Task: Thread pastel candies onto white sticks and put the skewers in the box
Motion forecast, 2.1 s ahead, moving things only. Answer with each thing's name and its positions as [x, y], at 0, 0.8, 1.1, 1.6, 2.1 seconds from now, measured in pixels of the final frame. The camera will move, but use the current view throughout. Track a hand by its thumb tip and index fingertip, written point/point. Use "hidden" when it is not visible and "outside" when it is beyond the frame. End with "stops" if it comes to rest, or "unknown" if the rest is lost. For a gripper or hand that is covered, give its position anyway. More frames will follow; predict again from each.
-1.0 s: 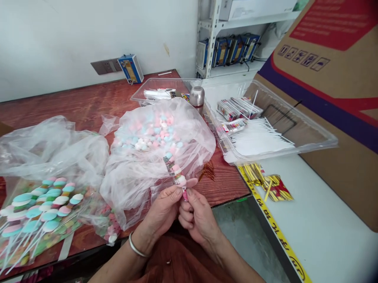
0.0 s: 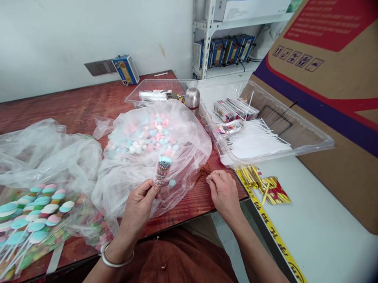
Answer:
wrapped pastel candy skewer: [162, 170] [183, 186] [191, 182] [177, 168] [175, 178]
gold twist tie: [206, 175] [185, 182] [181, 183] [175, 186] [175, 197]
left hand: [159, 186]/[160, 191] [170, 193]/[179, 191] [173, 196]/[183, 186] [176, 183]/[176, 188] [172, 193]/[176, 186]
right hand: [209, 180]/[206, 182] [192, 182]/[191, 190] [183, 193]/[179, 198] [178, 184]/[179, 185] [178, 194]/[175, 199]

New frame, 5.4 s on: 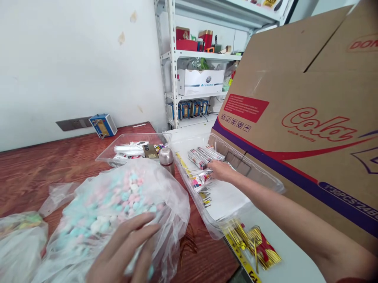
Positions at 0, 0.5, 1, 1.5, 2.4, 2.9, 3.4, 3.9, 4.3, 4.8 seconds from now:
small stack of printed wrappers: [202, 178] [207, 176] [207, 176] [207, 175] [223, 159] [170, 191] [88, 282] outside outside outside
left hand: [143, 244]/[154, 227] [206, 182]/[202, 177] [205, 185]/[200, 179] [205, 184]/[200, 179] [206, 192]/[201, 179] [170, 200]/[179, 190] [88, 267]/outside outside outside/[90, 269] outside
right hand: [208, 174]/[207, 168] [207, 173]/[206, 167] [207, 175]/[207, 169] [207, 173]/[207, 168] [226, 158]/[226, 157] [184, 195]/[189, 186] [101, 265]/[112, 236] [114, 249]/[110, 246] [96, 281]/[96, 276] outside

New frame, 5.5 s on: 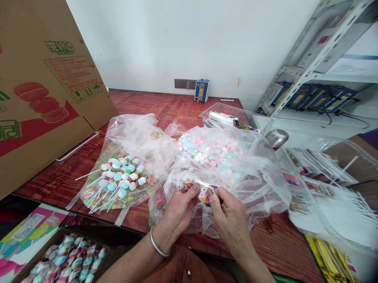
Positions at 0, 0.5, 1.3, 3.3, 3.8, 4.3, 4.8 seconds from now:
printed clear candy wrapper: [198, 190] [192, 186] [34, 213] [80, 182] [116, 176] [155, 178] [178, 176]
pastel candy skewer: hidden hidden hidden [149, 171] [161, 184] [174, 198] [193, 197]
left hand: [200, 186]/[197, 184] [191, 178]/[192, 181] [25, 204]/[38, 208] [88, 175]/[86, 181] [116, 170]/[119, 174] [159, 171]/[159, 174] [182, 170]/[184, 171]
right hand: [209, 191]/[213, 207] [209, 202]/[203, 191] [133, 178]/[129, 180] [155, 195]/[156, 207] unknown

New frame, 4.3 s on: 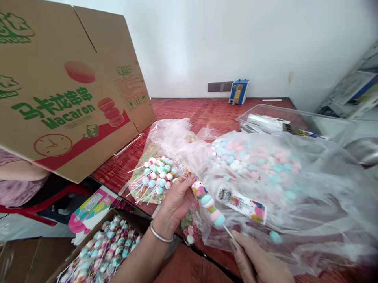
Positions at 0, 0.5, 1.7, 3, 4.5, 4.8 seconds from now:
printed clear candy wrapper: [193, 182] [216, 184] [235, 191] [241, 189] [247, 179] [248, 173]
pastel candy skewer: [210, 207] [233, 211] [250, 216] [261, 216] [262, 201] [264, 200]
left hand: [197, 175]/[195, 178] [220, 178]/[223, 179] [237, 180]/[242, 188] [249, 185]/[250, 189] [244, 169]/[260, 180] [248, 167]/[259, 180]
right hand: [237, 249]/[229, 235] [259, 257]/[255, 250] [264, 246]/[252, 247] [279, 250]/[272, 240] [282, 234]/[275, 247] [279, 229]/[275, 242]

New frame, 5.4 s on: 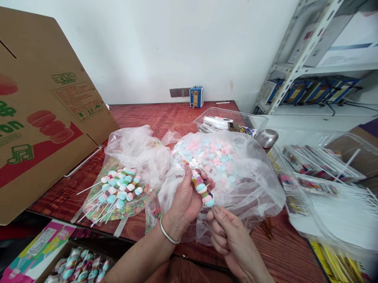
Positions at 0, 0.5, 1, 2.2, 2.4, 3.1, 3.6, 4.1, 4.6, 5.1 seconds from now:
printed clear candy wrapper: [190, 172] [192, 174] [191, 175] [194, 173] [195, 172] [197, 175] [196, 177] [196, 174] [198, 177] [201, 174]
left hand: [189, 165]/[199, 172] [191, 167]/[201, 175] [190, 166]/[196, 172] [197, 168]/[198, 173] [200, 168]/[200, 171] [200, 167]/[204, 175] [202, 172]/[205, 177] [200, 169]/[203, 171] [202, 170]/[206, 177] [200, 166]/[208, 175]
right hand: [215, 204]/[208, 215] [215, 210]/[210, 216] [217, 211]/[216, 224] [222, 210]/[218, 208] [223, 209]/[220, 213] [223, 205]/[221, 222] [220, 214]/[218, 210] [218, 209]/[214, 220] [222, 210]/[216, 219] [218, 212]/[213, 207]

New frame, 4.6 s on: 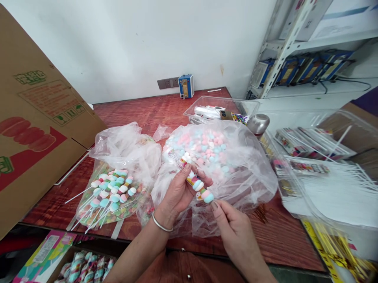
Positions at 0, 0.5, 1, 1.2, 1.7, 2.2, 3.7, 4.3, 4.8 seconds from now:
printed clear candy wrapper: [188, 173] [191, 170] [190, 164] [186, 163] [194, 155] [195, 165] [202, 158] [202, 157] [202, 165]
pastel candy skewer: [198, 186] [199, 184] [202, 182] [203, 182] [207, 180] [210, 181] [214, 177] [210, 175] [209, 174]
left hand: [191, 166]/[196, 172] [189, 162]/[198, 170] [197, 169]/[202, 170] [196, 165]/[204, 170] [202, 169]/[202, 157] [196, 164]/[200, 163] [213, 169]/[216, 167] [212, 160]/[214, 153] [201, 160]/[215, 165]
right hand: [214, 204]/[209, 213] [211, 207]/[206, 201] [215, 200]/[209, 209] [215, 203]/[211, 198] [218, 197]/[209, 207] [222, 202]/[216, 206] [222, 196]/[217, 206] [220, 192]/[214, 199] [227, 197]/[220, 207]

